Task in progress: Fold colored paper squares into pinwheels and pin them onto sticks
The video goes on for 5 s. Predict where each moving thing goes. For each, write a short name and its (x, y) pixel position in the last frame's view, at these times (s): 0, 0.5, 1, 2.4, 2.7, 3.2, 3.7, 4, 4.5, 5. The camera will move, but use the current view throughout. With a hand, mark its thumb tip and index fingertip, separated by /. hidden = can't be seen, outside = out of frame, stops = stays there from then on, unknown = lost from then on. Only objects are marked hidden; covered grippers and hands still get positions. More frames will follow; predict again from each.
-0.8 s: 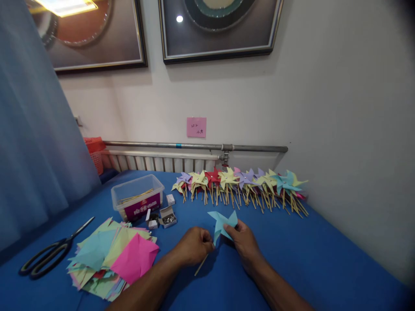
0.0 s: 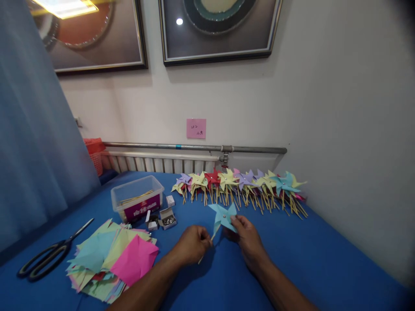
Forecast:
light blue paper pinwheel on a stick: (223, 217) (206, 202) (204, 199) (236, 182) (263, 176) (260, 178) (265, 178) stops
left hand: (210, 242)/(209, 245) (210, 227)/(205, 230) (210, 224)/(205, 230) (214, 236)/(211, 239) (214, 240)/(213, 243) (214, 242)/(214, 246) (214, 242)/(214, 246) (214, 242)/(214, 247) (215, 244)/(215, 248) (215, 246)/(217, 250)
right hand: (230, 215)/(229, 218) (211, 238)/(213, 246) (209, 245)/(211, 252) (239, 216)/(240, 223) (265, 205)/(264, 211) (265, 208)/(264, 212) (269, 207)/(268, 212) (269, 207)/(269, 211) (262, 205)/(262, 210) (208, 234)/(212, 249)

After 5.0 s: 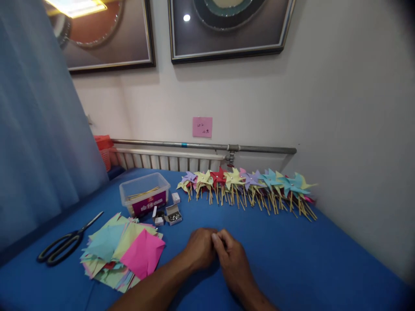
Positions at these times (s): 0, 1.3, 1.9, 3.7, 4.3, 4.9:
bright pink pinwheel paper: (143, 253) (198, 230) (212, 230) (222, 229) stops
left hand: (220, 243)/(222, 247) (198, 212)/(193, 205) (208, 211)/(202, 208) (214, 218)/(210, 222) stops
right hand: (213, 231)/(217, 246) (224, 218)/(210, 224) (222, 220)/(213, 216) (226, 219)/(219, 219) (227, 218)/(220, 218) (223, 220)/(219, 220)

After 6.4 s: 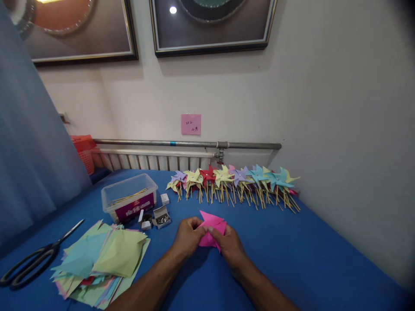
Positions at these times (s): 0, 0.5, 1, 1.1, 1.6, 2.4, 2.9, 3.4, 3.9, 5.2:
bright pink pinwheel paper: (212, 230) (212, 230) (210, 231) (209, 230) (213, 236) (208, 237) (210, 238) (210, 238) (210, 238) (200, 226)
left hand: (209, 226)/(203, 231) (209, 226)/(203, 231) (208, 225)/(203, 228) (207, 224)/(202, 228) (211, 231)/(206, 235) (209, 231)/(203, 232) (209, 232)/(203, 233) (212, 230)/(203, 233) (212, 231)/(204, 234) (200, 222)/(197, 224)
right hand: (208, 225)/(206, 225) (211, 221)/(207, 222) (217, 217)/(210, 220) (217, 216)/(211, 221) (212, 222)/(216, 224) (212, 227)/(211, 223) (213, 229)/(214, 230) (213, 229)/(213, 226) (213, 231)/(210, 226) (209, 228)/(205, 229)

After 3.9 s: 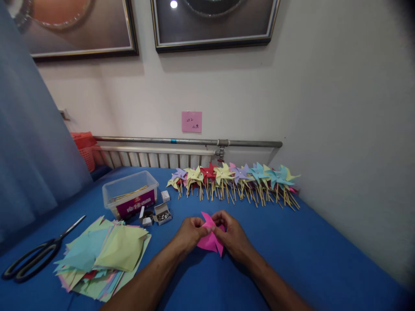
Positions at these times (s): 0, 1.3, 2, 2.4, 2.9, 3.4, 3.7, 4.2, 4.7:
bright pink pinwheel paper: (211, 234) (201, 222) (206, 226) (207, 227) (206, 227) (207, 224) (204, 223) (206, 225) (207, 226)
left hand: (213, 228)/(204, 230) (201, 218)/(197, 220) (208, 222)/(201, 225) (208, 223)/(203, 226) (208, 224)/(203, 226) (208, 219)/(202, 223) (205, 218)/(199, 222) (207, 220)/(201, 224) (208, 221)/(202, 225)
right hand: (214, 227)/(211, 222) (210, 224)/(206, 225) (210, 222)/(214, 230) (209, 224)/(213, 232) (209, 226)/(212, 231) (210, 220)/(216, 206) (209, 221)/(212, 226) (210, 221)/(211, 226) (210, 223)/(211, 229)

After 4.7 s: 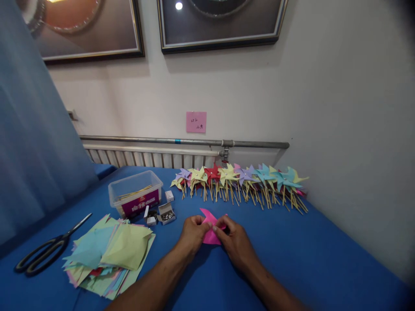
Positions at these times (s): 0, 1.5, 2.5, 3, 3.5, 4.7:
bright pink pinwheel paper: (211, 227) (211, 231) (205, 221) (204, 221) (206, 221) (211, 220)
left hand: (213, 223)/(207, 227) (214, 229)/(210, 228) (209, 219)/(207, 221) (207, 218)/(202, 219) (209, 219)/(202, 221) (211, 222)/(210, 225)
right hand: (215, 225)/(216, 231) (213, 226)/(212, 222) (212, 232)/(207, 229) (215, 229)/(210, 229) (210, 232)/(208, 233) (216, 227)/(216, 233)

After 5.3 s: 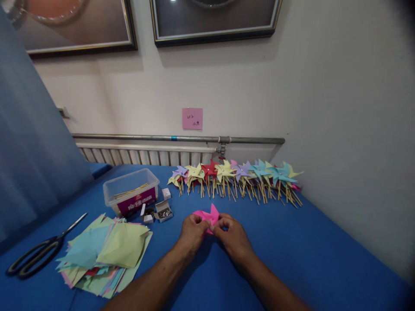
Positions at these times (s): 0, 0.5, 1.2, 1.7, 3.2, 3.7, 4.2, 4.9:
left hand: (211, 221)/(209, 225) (211, 222)/(207, 226) (215, 222)/(211, 224) (215, 224)/(211, 225) (165, 213)/(165, 212) (165, 212)/(165, 212) (162, 211)/(165, 212) (183, 215)/(185, 217)
right hand: (213, 225)/(215, 232) (215, 225)/(214, 232) (211, 221)/(211, 223) (214, 222)/(211, 224) (217, 220)/(217, 223) stops

